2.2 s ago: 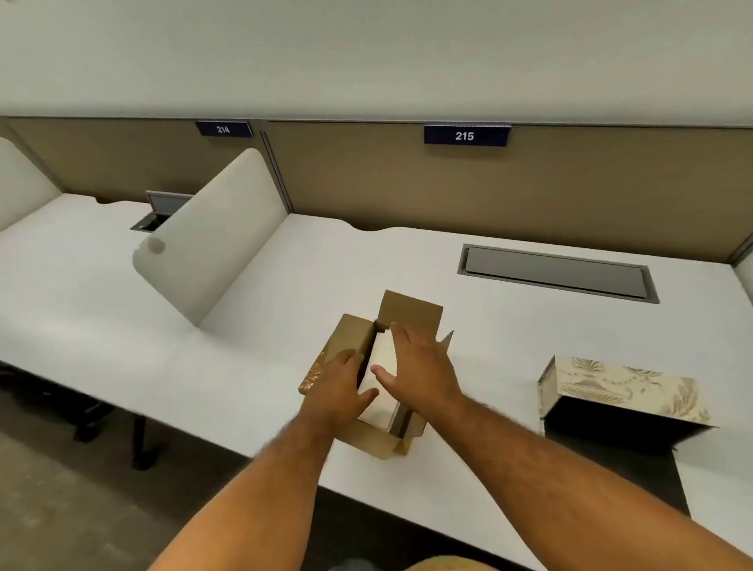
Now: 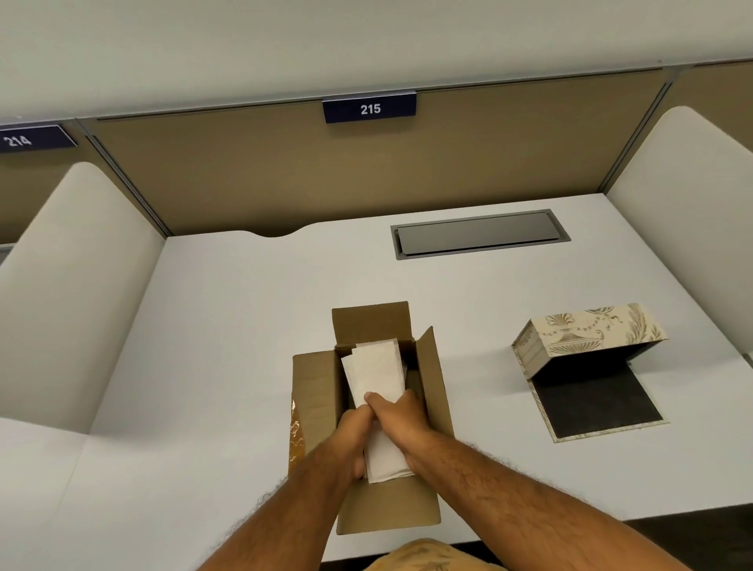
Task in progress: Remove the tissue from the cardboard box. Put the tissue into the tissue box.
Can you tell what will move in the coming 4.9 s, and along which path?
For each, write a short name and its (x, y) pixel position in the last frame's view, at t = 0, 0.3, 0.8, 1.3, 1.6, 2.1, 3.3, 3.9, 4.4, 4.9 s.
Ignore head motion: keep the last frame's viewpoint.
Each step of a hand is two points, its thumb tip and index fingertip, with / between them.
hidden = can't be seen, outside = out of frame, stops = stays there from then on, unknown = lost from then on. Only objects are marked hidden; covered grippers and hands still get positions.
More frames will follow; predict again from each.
stack of white tissues: (380, 410) (386, 414) (388, 411) (396, 390) (433, 360) (588, 414) (615, 389) (623, 393) (620, 390) (616, 389)
left hand: (384, 413)/(382, 420) (393, 440)/(384, 429) (411, 415)/(395, 385) (418, 386)/(388, 358) (457, 375)/(417, 322) (620, 433)/(592, 353) (594, 392)/(554, 372) (617, 431)/(562, 368) (603, 418)/(578, 363) (557, 384)/(541, 391)
right hand: (366, 392)/(387, 397) (369, 398)/(392, 403) (367, 407)/(388, 380) (377, 384)/(391, 353) (420, 371)/(428, 326) (613, 377)/(616, 327) (658, 387)/(648, 370) (665, 421)/(644, 346) (658, 418)/(632, 363) (673, 364)/(658, 369)

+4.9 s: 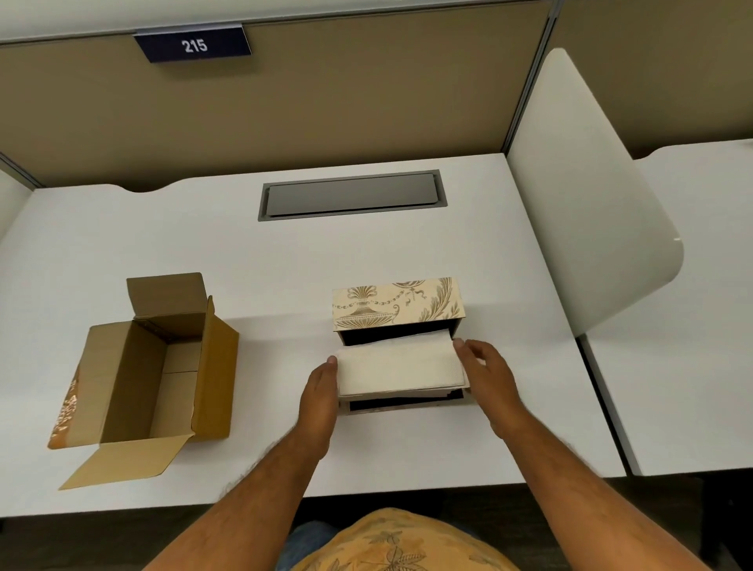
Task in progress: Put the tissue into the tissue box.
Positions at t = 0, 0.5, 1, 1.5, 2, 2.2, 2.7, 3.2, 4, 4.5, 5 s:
left hand: (333, 359)/(336, 364) (341, 360)/(344, 361) (353, 355)/(347, 350) (348, 361)/(344, 348) (363, 368)/(347, 344) (382, 385)/(355, 345) (344, 363)/(344, 357) (346, 362)/(347, 352) (357, 359)/(335, 343) (351, 376)/(345, 355) (332, 344)/(321, 337)
right hand: (455, 344)/(456, 347) (455, 352)/(452, 348) (439, 355)/(449, 346) (425, 401)/(421, 333) (432, 382)/(420, 328) (430, 389)/(421, 329) (469, 344)/(461, 355) (455, 353)/(455, 367) (438, 356)/(459, 329) (429, 391)/(412, 327) (441, 336)/(448, 319)

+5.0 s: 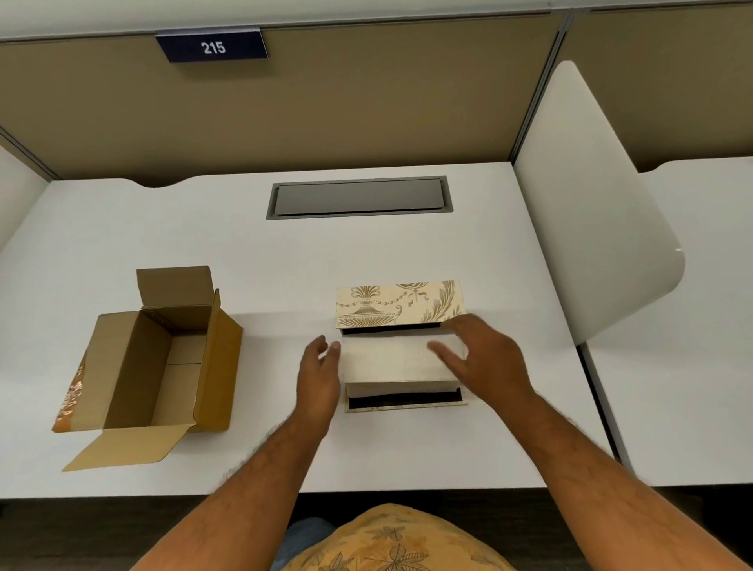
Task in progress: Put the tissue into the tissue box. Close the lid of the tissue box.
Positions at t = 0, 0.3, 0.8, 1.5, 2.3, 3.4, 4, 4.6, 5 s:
stack of white tissues: (399, 361) (405, 365) (405, 365) (406, 367) (404, 368) (395, 380) (395, 380) (401, 388) (405, 383)
cream floral-patterned tissue box: (400, 324) (400, 322) (402, 336) (402, 336) (402, 335) (399, 328) (403, 358) (399, 352) (400, 349)
left hand: (334, 340)/(324, 334) (344, 322)/(342, 301) (352, 383)/(339, 324) (364, 390)/(337, 325) (347, 358)/(339, 323) (330, 325)/(338, 319) (331, 380)/(335, 379) (365, 385)/(342, 345) (364, 379)/(340, 343)
right hand: (442, 337)/(449, 320) (454, 311)/(456, 292) (472, 345)/(465, 316) (456, 389)/(470, 318) (458, 362)/(461, 348) (468, 323)/(461, 321) (467, 386)/(472, 381) (447, 386)/(462, 339) (448, 375)/(457, 347)

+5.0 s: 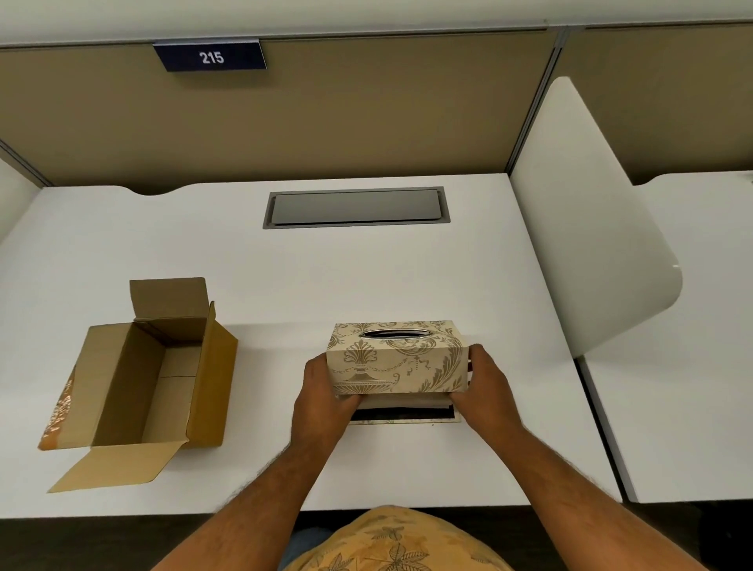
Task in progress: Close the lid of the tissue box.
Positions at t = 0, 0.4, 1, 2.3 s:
stack of white tissues: (404, 400) (400, 402) (397, 378) (397, 378)
cream floral-patterned tissue box: (398, 363) (397, 365) (398, 384) (397, 388)
left hand: (361, 394)/(337, 357) (366, 404)/(338, 363) (340, 385)/(339, 408) (354, 407)/(331, 377)
right hand: (446, 390)/(456, 362) (439, 406)/(453, 370) (454, 383)/(455, 392) (436, 415)/(460, 367)

